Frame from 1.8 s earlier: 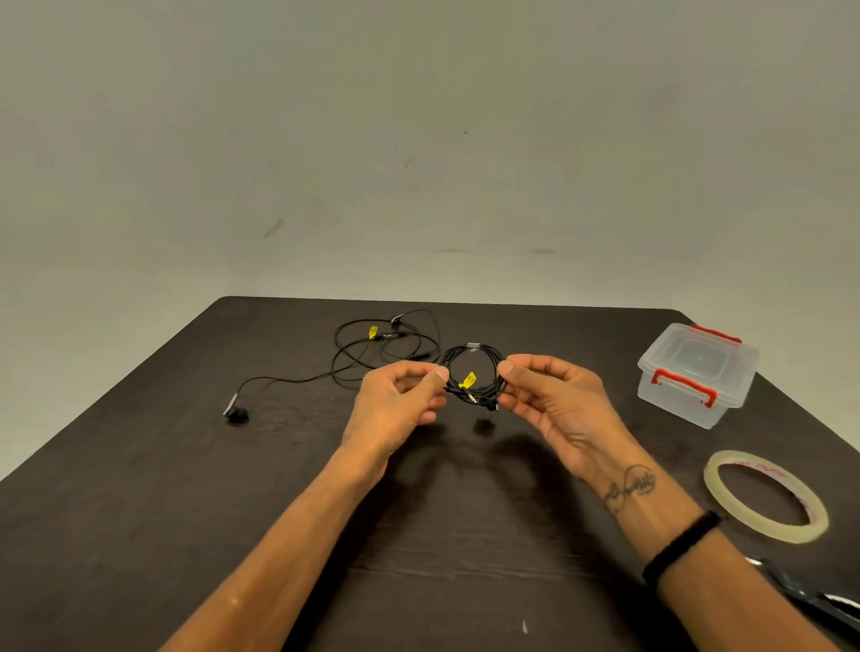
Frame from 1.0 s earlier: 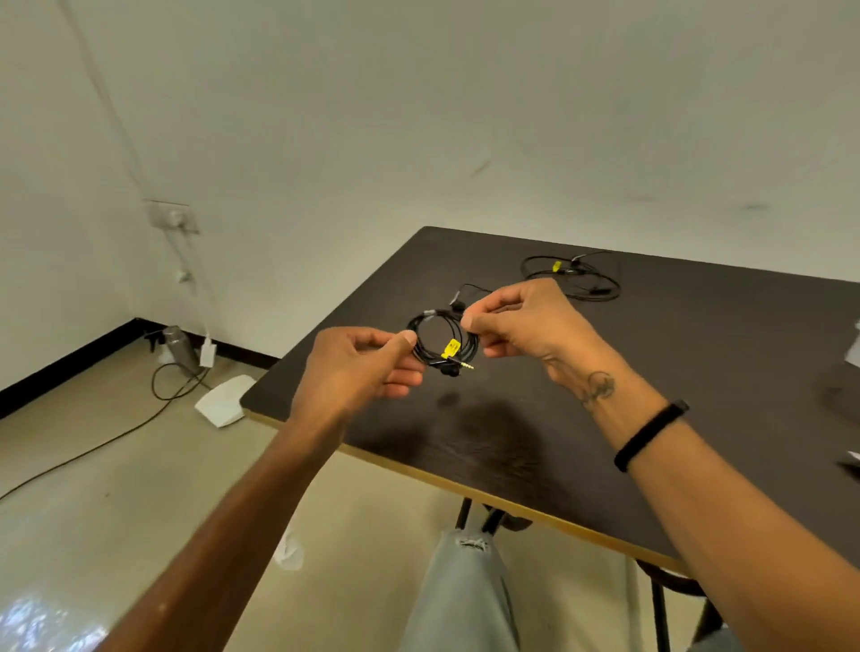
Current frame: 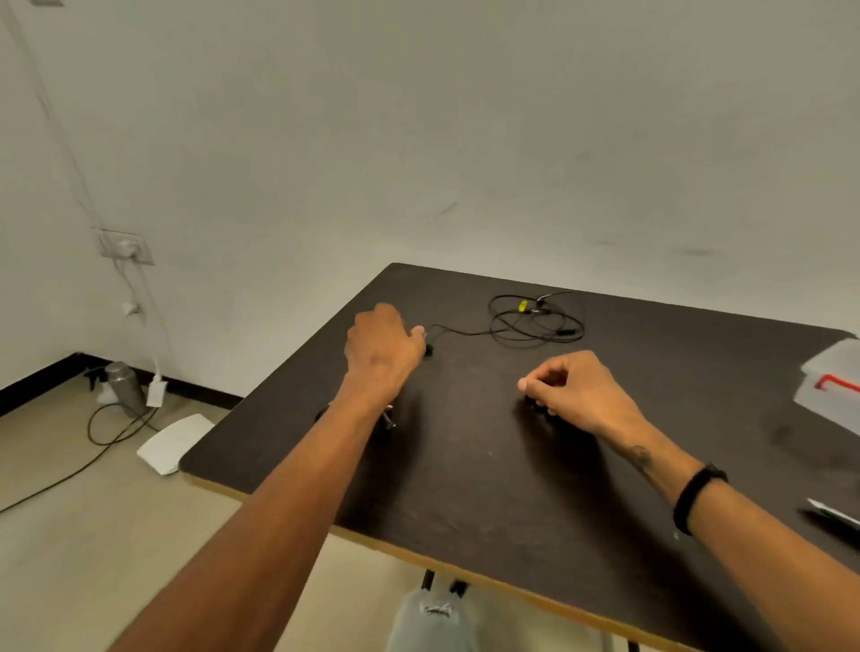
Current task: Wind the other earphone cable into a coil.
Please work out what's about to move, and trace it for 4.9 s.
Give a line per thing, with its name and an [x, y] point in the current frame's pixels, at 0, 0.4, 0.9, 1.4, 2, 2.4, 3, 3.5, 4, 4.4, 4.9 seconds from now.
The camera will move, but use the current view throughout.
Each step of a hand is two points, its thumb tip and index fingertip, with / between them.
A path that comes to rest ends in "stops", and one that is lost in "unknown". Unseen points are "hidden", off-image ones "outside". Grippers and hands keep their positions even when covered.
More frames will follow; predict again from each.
black earphones with yellow tag: [532, 319] [532, 319] [532, 319] [565, 328] [565, 346] [544, 331] [573, 351] [563, 345] [560, 351] [570, 347] [569, 342]
left hand: [419, 328]/[404, 338] [494, 319]/[472, 300] [546, 304]/[532, 302] [563, 300]/[568, 312] [570, 298]/[562, 310] [505, 226]/[525, 237] [585, 253]/[587, 269] [600, 299]/[597, 302] [522, 286]/[522, 287] [560, 296]/[559, 304] [584, 274]/[615, 286]
right hand: [521, 382]/[527, 394] [595, 365]/[599, 376] [590, 356]/[600, 369] [631, 338]/[625, 330] [582, 363]/[565, 349] [617, 351]/[607, 339] [617, 315]/[603, 336] [686, 301]/[659, 300] [720, 329]/[695, 335] [676, 327]/[701, 329] [622, 315]/[615, 308]

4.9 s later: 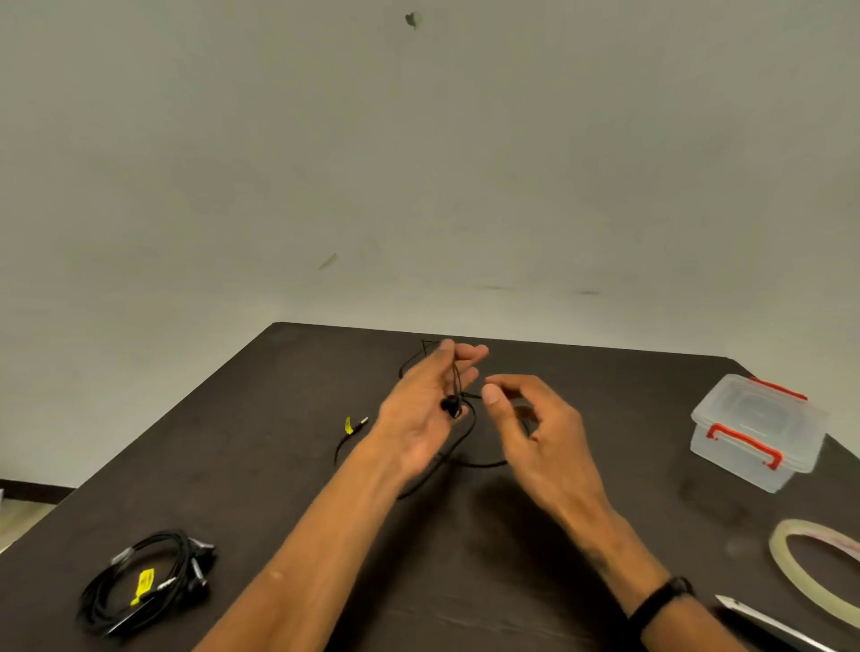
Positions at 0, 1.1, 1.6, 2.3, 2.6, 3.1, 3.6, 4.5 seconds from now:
black earphones with yellow tag: [447, 418] [445, 413] [449, 412] [448, 401] [465, 406] [464, 391] [478, 409] [480, 406]
left hand: [449, 341]/[479, 356] [394, 330]/[414, 357] [430, 336]/[450, 373] [436, 345]/[464, 362] [464, 364]/[489, 387] [431, 335]/[451, 356] [474, 353]/[491, 388] [460, 362]/[486, 378]
right hand: [489, 391]/[486, 379] [557, 411]/[545, 378] [475, 414]/[467, 405] [563, 396]/[554, 386] [489, 399]/[473, 380] [543, 397]/[531, 403] [493, 402]/[475, 408] [496, 417]/[531, 342]

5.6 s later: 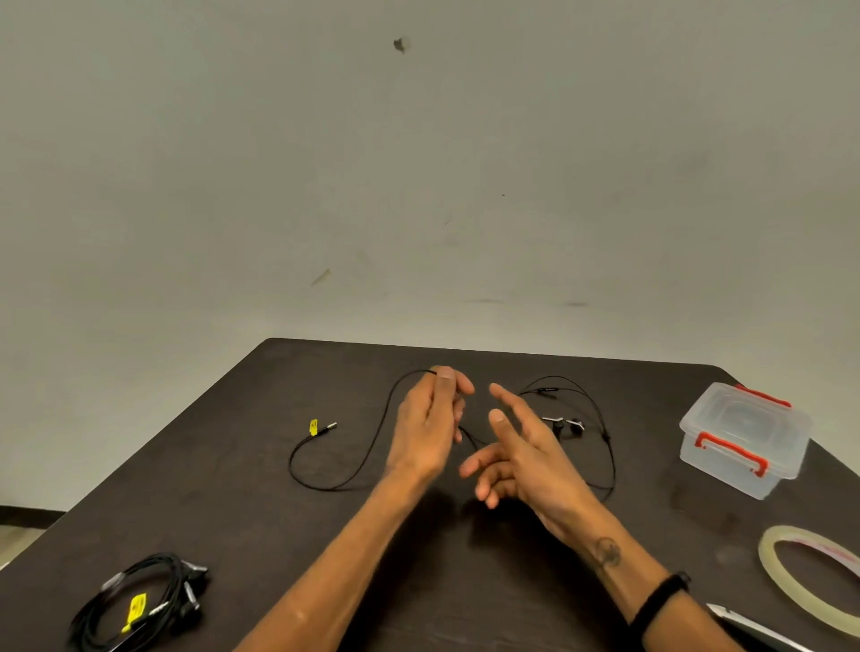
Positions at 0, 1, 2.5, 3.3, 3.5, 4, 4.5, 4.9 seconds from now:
black earphones with yellow tag: [464, 430] [485, 419] [484, 428] [516, 425] [521, 423] [529, 433] [521, 425] [545, 439]
left hand: [445, 370]/[471, 394] [480, 393]/[509, 399] [415, 371]/[423, 394] [462, 417]/[459, 431] [473, 423]/[471, 434] [473, 417]/[472, 430] [516, 454]/[518, 464] [537, 465]/[509, 494]
right hand: [490, 411]/[486, 386] [483, 425]/[478, 420] [542, 392]/[532, 411] [510, 427]/[494, 400] [491, 435]/[475, 419] [487, 452]/[499, 466] [546, 377]/[563, 413] [588, 389]/[577, 424]

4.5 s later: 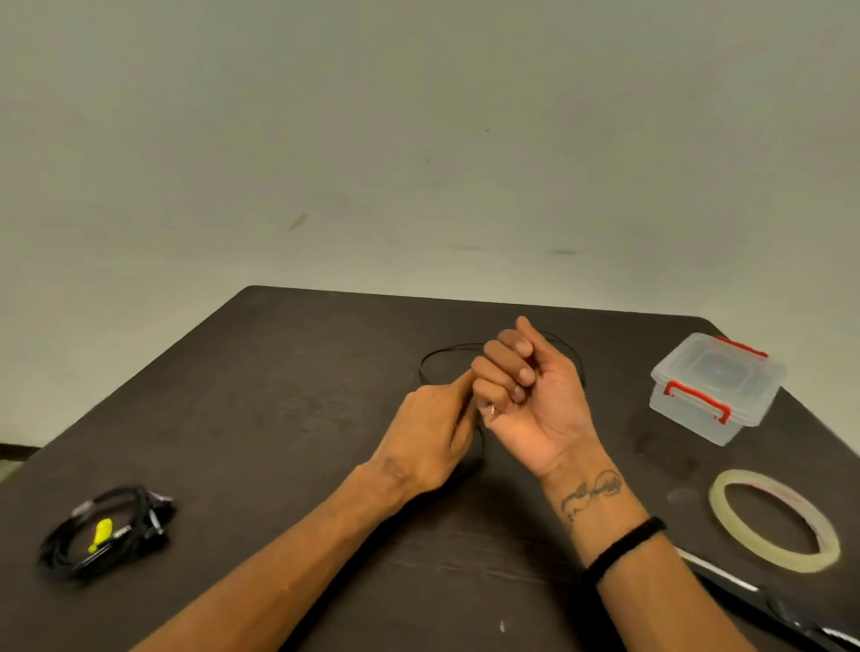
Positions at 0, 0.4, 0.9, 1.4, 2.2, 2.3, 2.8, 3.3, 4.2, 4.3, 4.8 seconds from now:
black earphones with yellow tag: [484, 370] [508, 384] [510, 382] [501, 382] [508, 372] [484, 378] [507, 379] [473, 383] [510, 365] [498, 369] [417, 426]
left hand: [479, 398]/[481, 408] [499, 409]/[468, 436] [485, 366]/[453, 400] [460, 345]/[432, 388] [470, 397]/[475, 409] [479, 393]/[471, 417] [488, 369]/[455, 399] [445, 336]/[413, 375] [465, 365]/[437, 410] [451, 348]/[433, 397] [417, 311]/[385, 371]
right hand: [511, 321]/[523, 357] [557, 335]/[541, 369] [528, 343]/[498, 343] [479, 355]/[453, 373] [502, 325]/[506, 362] [521, 322]/[519, 351] [495, 348]/[486, 393] [445, 364]/[458, 415] [518, 338]/[490, 352] [487, 350]/[464, 371] [398, 395]/[411, 442]

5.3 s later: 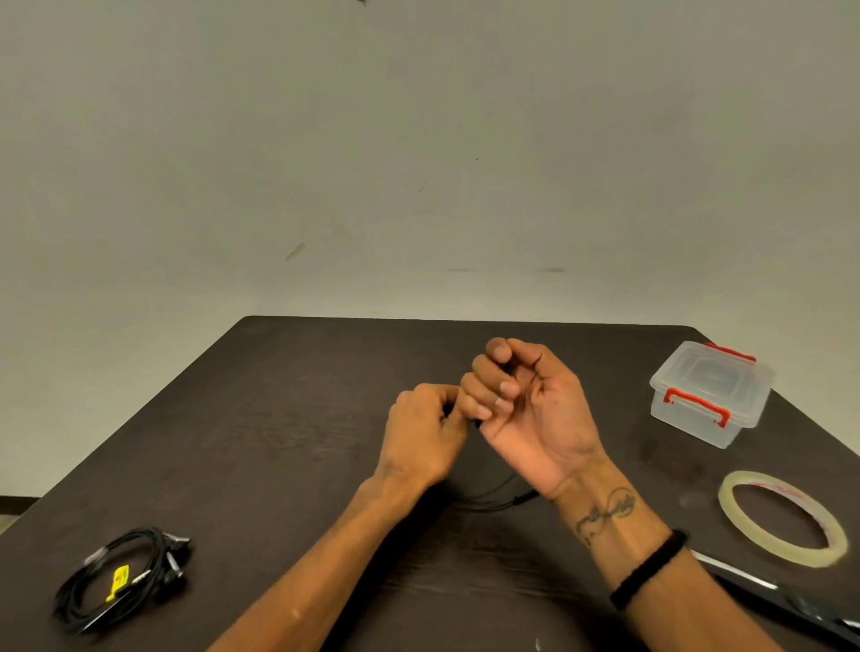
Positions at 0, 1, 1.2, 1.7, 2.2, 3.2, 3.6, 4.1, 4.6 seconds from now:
black earphones with yellow tag: [484, 437] [496, 389] [480, 387] [451, 405] [517, 380] [458, 436] [476, 409] [491, 420] [496, 421]
left hand: [467, 400]/[466, 434] [475, 362]/[473, 406] [460, 346]/[436, 400] [451, 342]/[426, 404] [488, 389]/[483, 442] [458, 342]/[412, 395] [463, 365]/[454, 389] [485, 421]/[497, 421] [482, 409]/[495, 418]
right hand: [504, 345]/[503, 360] [491, 366]/[483, 395] [471, 372]/[470, 405] [472, 339]/[459, 416] [624, 313]/[531, 338] [464, 361]/[471, 461] [482, 358]/[509, 417] [500, 358]/[531, 408] [500, 382]/[535, 410]

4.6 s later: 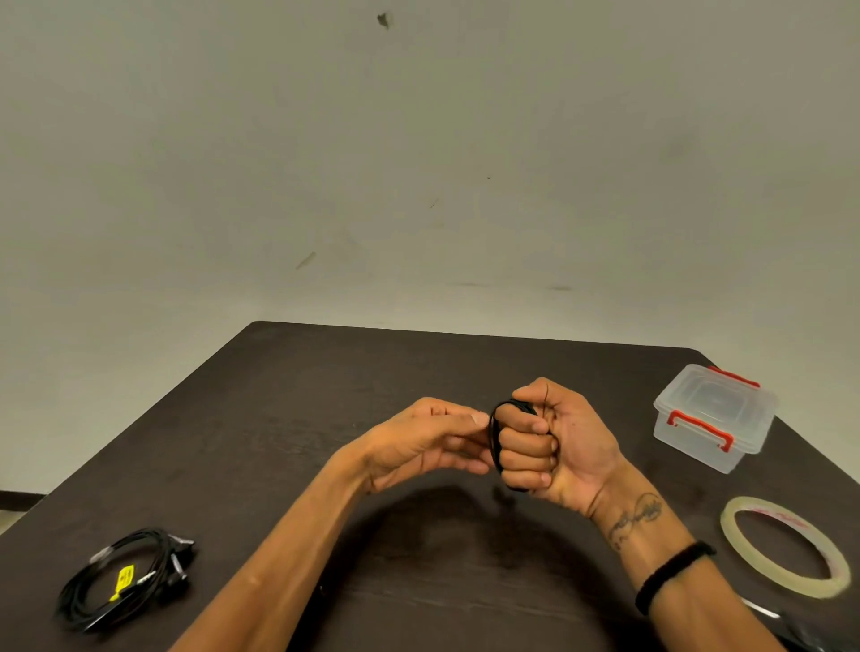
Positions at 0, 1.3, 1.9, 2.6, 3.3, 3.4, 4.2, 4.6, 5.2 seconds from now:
black earphones with yellow tag: [501, 437] [480, 415] [475, 420] [480, 410] [480, 410] [483, 411] [495, 398] [495, 399] [471, 406]
left hand: [488, 424]/[500, 434] [468, 407]/[471, 394] [471, 396]/[477, 389] [430, 384]/[432, 380] [473, 399]/[480, 402] [473, 398]/[484, 402] [446, 396]/[465, 385] [477, 389]/[486, 397] [444, 397]/[451, 380]
right hand: [507, 398]/[541, 427] [489, 401]/[491, 423] [495, 404]/[499, 430] [497, 389]/[494, 423] [500, 391]/[490, 423] [496, 395]/[491, 427] [525, 374]/[515, 410] [522, 373]/[509, 410] [509, 384]/[500, 413]

